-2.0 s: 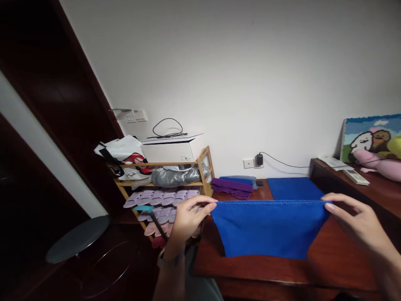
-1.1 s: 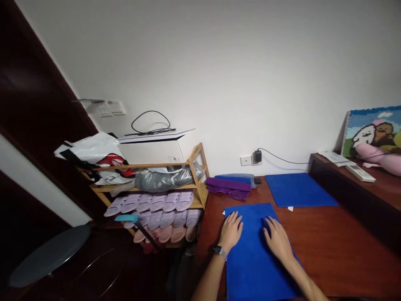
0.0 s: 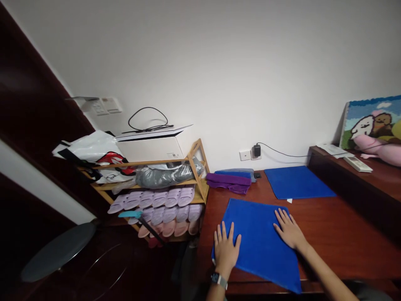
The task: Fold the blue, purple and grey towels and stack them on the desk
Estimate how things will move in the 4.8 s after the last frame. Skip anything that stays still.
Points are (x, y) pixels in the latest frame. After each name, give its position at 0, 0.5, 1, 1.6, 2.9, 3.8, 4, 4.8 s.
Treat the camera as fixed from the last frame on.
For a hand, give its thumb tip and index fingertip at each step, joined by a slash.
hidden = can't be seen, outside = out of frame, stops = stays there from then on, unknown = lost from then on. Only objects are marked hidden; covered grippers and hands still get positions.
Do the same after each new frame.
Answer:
left hand: (238, 238)/(233, 224) (238, 243)/(234, 228) (255, 222)/(254, 211) (234, 211)/(231, 202) (231, 210)/(227, 202) (241, 216)/(237, 207) (230, 216)/(227, 207) (281, 228)/(278, 214)
right hand: (274, 224)/(275, 211) (271, 212)/(272, 202) (273, 213)/(275, 203) (273, 212)/(274, 203) (271, 208)/(272, 199) (274, 214)/(274, 204) (274, 213)/(274, 204) (280, 228)/(277, 216)

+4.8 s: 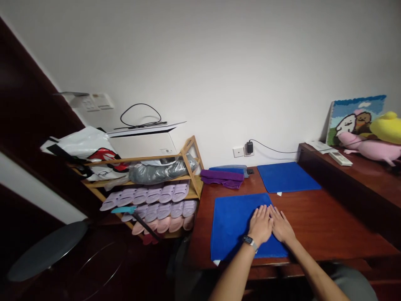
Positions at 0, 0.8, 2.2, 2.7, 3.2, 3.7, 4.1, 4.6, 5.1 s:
left hand: (269, 219)/(268, 207) (221, 227)/(218, 215) (220, 242)/(216, 228) (268, 221)/(263, 209) (227, 219)/(223, 208) (228, 219)/(224, 209) (262, 211)/(258, 201) (222, 210)/(219, 200) (242, 204)/(240, 195)
right hand: (269, 219)/(267, 209) (271, 226)/(272, 215) (267, 217)/(268, 208) (269, 218)/(268, 208) (267, 218)/(269, 208) (264, 207)/(265, 199) (264, 208)/(265, 199) (263, 204)/(263, 196) (261, 200)/(262, 193)

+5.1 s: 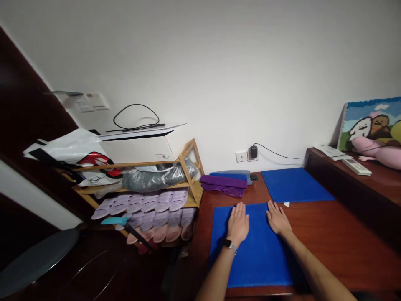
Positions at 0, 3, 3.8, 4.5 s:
blue towel: (251, 242) (344, 282) (294, 171) (291, 185)
left hand: (247, 215)/(244, 204) (260, 229)/(257, 229) (275, 182)/(277, 183) (256, 211)/(261, 207)
right hand: (267, 211)/(268, 202) outside (332, 175)/(327, 173) (321, 194)/(316, 192)

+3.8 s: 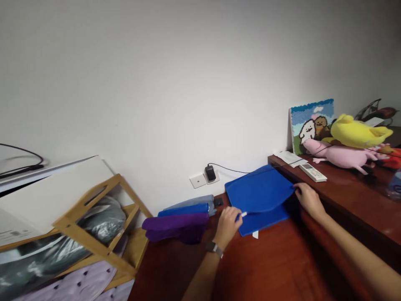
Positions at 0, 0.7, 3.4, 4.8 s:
blue towel: (260, 192) (261, 207) (263, 209) (263, 209)
purple towel: (177, 227) (177, 227) outside outside
left hand: (238, 215)/(241, 216) (219, 270)/(226, 259) outside outside
right hand: (298, 190)/(293, 187) (293, 215)/(287, 212) unknown

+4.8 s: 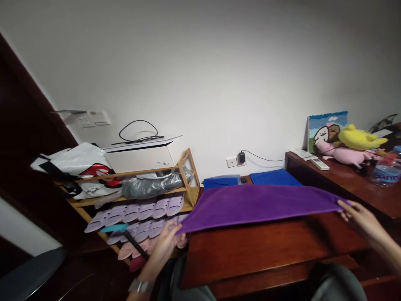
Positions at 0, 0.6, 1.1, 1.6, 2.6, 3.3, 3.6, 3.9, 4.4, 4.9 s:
purple towel: (263, 205) (260, 234) (258, 234) (260, 238) (254, 233) (255, 240) (250, 238) (233, 248) (237, 250) (231, 247)
left hand: (184, 225)/(176, 226) (196, 272)/(191, 279) (208, 223)/(210, 220) (211, 221)/(209, 213) (358, 266)/(361, 263) (332, 250)/(338, 244) (282, 243)/(287, 231) (208, 272)/(206, 270) unknown

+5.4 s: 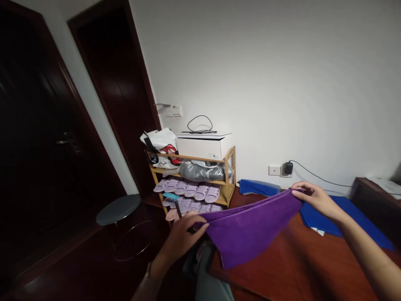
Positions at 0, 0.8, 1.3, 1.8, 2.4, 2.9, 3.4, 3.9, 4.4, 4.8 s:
blue towel: (341, 219) (341, 219) (341, 219) (341, 219) (334, 209) stops
purple towel: (249, 231) (319, 278) (277, 245) (271, 249) (271, 249) (271, 249) (267, 251) (266, 254) (268, 253) (272, 256)
left hand: (207, 223)/(206, 225) (232, 228)/(220, 224) (249, 193)/(250, 191) (252, 242)/(251, 229) (252, 233)/(253, 222) (250, 234)/(253, 222) (253, 234)/(253, 222) (251, 235)/(250, 229) (252, 241)/(247, 227) (258, 237)/(256, 224)

